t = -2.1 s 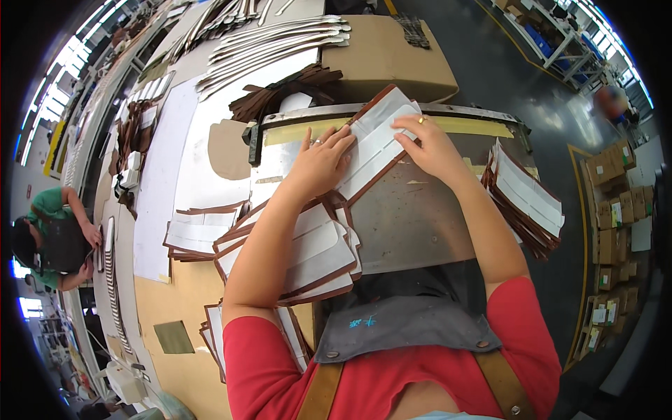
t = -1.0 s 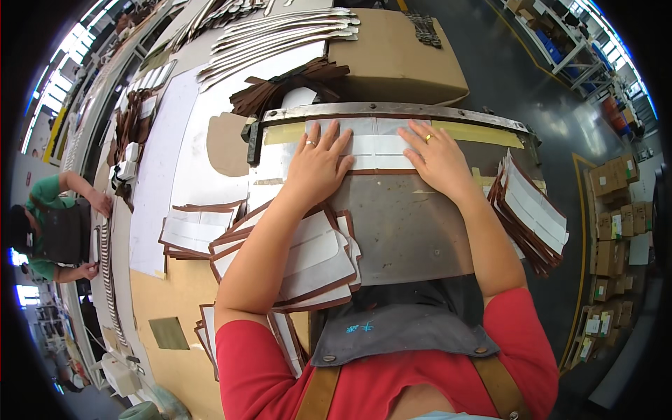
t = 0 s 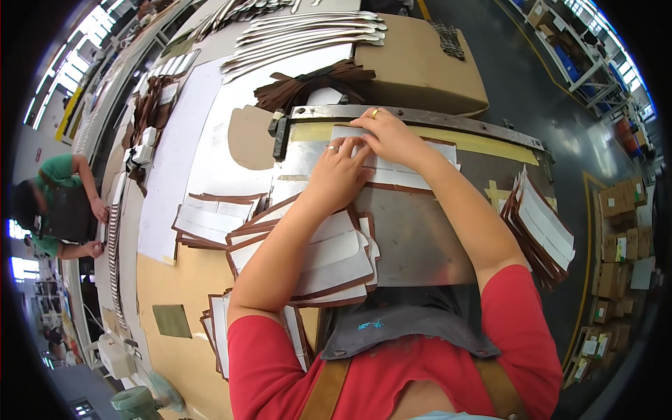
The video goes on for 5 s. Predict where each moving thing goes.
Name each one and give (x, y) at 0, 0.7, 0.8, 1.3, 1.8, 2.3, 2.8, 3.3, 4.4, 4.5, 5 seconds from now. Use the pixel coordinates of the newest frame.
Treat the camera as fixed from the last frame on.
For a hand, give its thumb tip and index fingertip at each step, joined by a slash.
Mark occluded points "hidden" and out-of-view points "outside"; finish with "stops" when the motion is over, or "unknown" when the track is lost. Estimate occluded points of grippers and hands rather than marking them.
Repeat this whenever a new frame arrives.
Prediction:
brown leather panel with white backing: (397, 166) (395, 163) (394, 162) (399, 151) (402, 170) (392, 160) (397, 145) (455, 173) (453, 179) (459, 176) (471, 179)
left hand: (367, 170)/(366, 143) (359, 153)/(340, 128) (358, 151)/(340, 128) (365, 153)/(362, 150) (352, 129)/(350, 134) (327, 120)/(329, 126) (325, 111)/(324, 107) (448, 162)/(455, 153) (460, 157)/(461, 154) (458, 159)/(459, 157) (455, 177)/(465, 172)
right hand: (365, 137)/(357, 124) (446, 153)/(448, 148) (459, 155)/(464, 155) (440, 174)/(439, 168) (453, 147)/(450, 147) (457, 156)/(456, 150) (470, 146)/(468, 143) (480, 167)/(490, 164) (487, 167)/(489, 164) (500, 171)/(503, 166) (504, 189)/(514, 164)

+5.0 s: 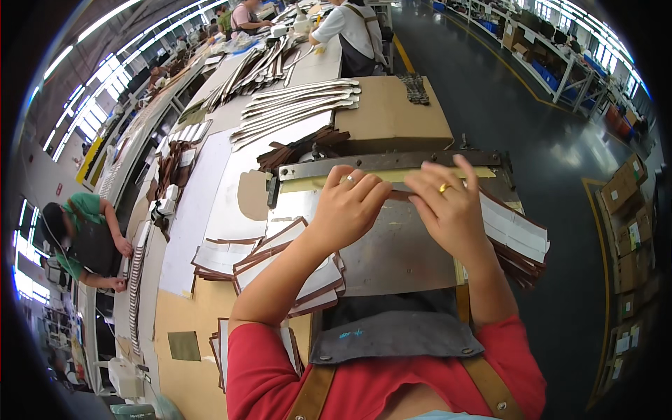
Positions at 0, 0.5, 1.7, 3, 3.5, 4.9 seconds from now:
brown leather panel with white backing: (399, 194) (521, 186) (507, 223) stops
brown leather panel with white backing: (291, 268) (293, 270) (332, 258) (347, 195) (347, 193) (351, 205)
stack of white-backed leather panels: (294, 275) (297, 275) (329, 271) (314, 274) stops
left hand: (381, 194)/(384, 188) (309, 269)/(301, 245) (336, 244)/(336, 222) (333, 200)/(329, 182) (332, 199)/(328, 181) (322, 198)/(316, 185)
right hand: (422, 193)/(417, 170) (532, 224)/(525, 210) (381, 227)/(387, 223) (391, 184)/(389, 173) (389, 191)/(386, 178) (346, 192)/(346, 183)

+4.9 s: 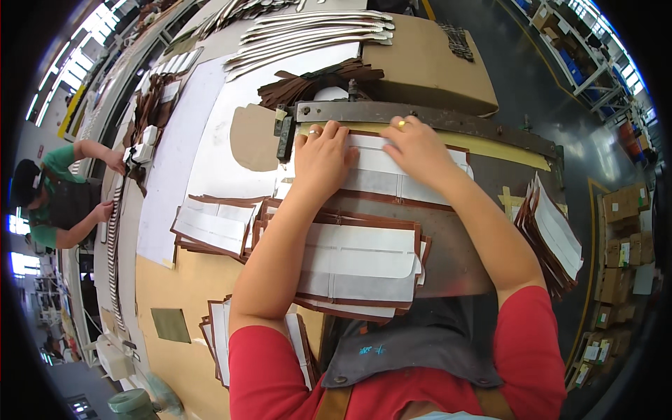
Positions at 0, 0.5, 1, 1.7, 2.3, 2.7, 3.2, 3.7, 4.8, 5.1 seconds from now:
brown leather panel with white backing: (399, 170) (389, 191) (387, 183) (394, 184) (388, 188) (391, 179) (391, 172) stops
left hand: (352, 152)/(345, 131) (347, 130)/(349, 120) (344, 126)/(344, 115) (352, 124)/(354, 107) (357, 128)/(353, 130) (341, 120)/(340, 125) (333, 117)/(333, 124) (340, 118)/(340, 124) (390, 168)/(398, 145) (391, 167)/(394, 144)
right hand: (387, 149)/(387, 136) (398, 161)/(407, 157) (393, 106)/(390, 87) (372, 121)/(369, 120) (380, 135)/(383, 137) (424, 150)/(425, 156) (444, 141)/(434, 148) (413, 147)/(410, 149) (414, 120)/(403, 95) outside

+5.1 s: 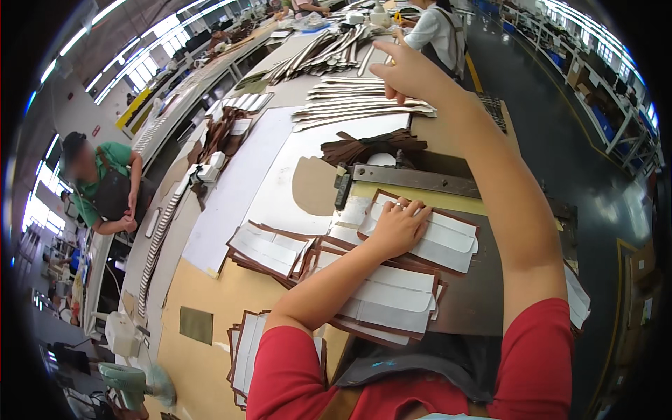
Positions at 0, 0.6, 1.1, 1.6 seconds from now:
right hand: (373, 76)/(375, 57) (441, 216)/(434, 208) stops

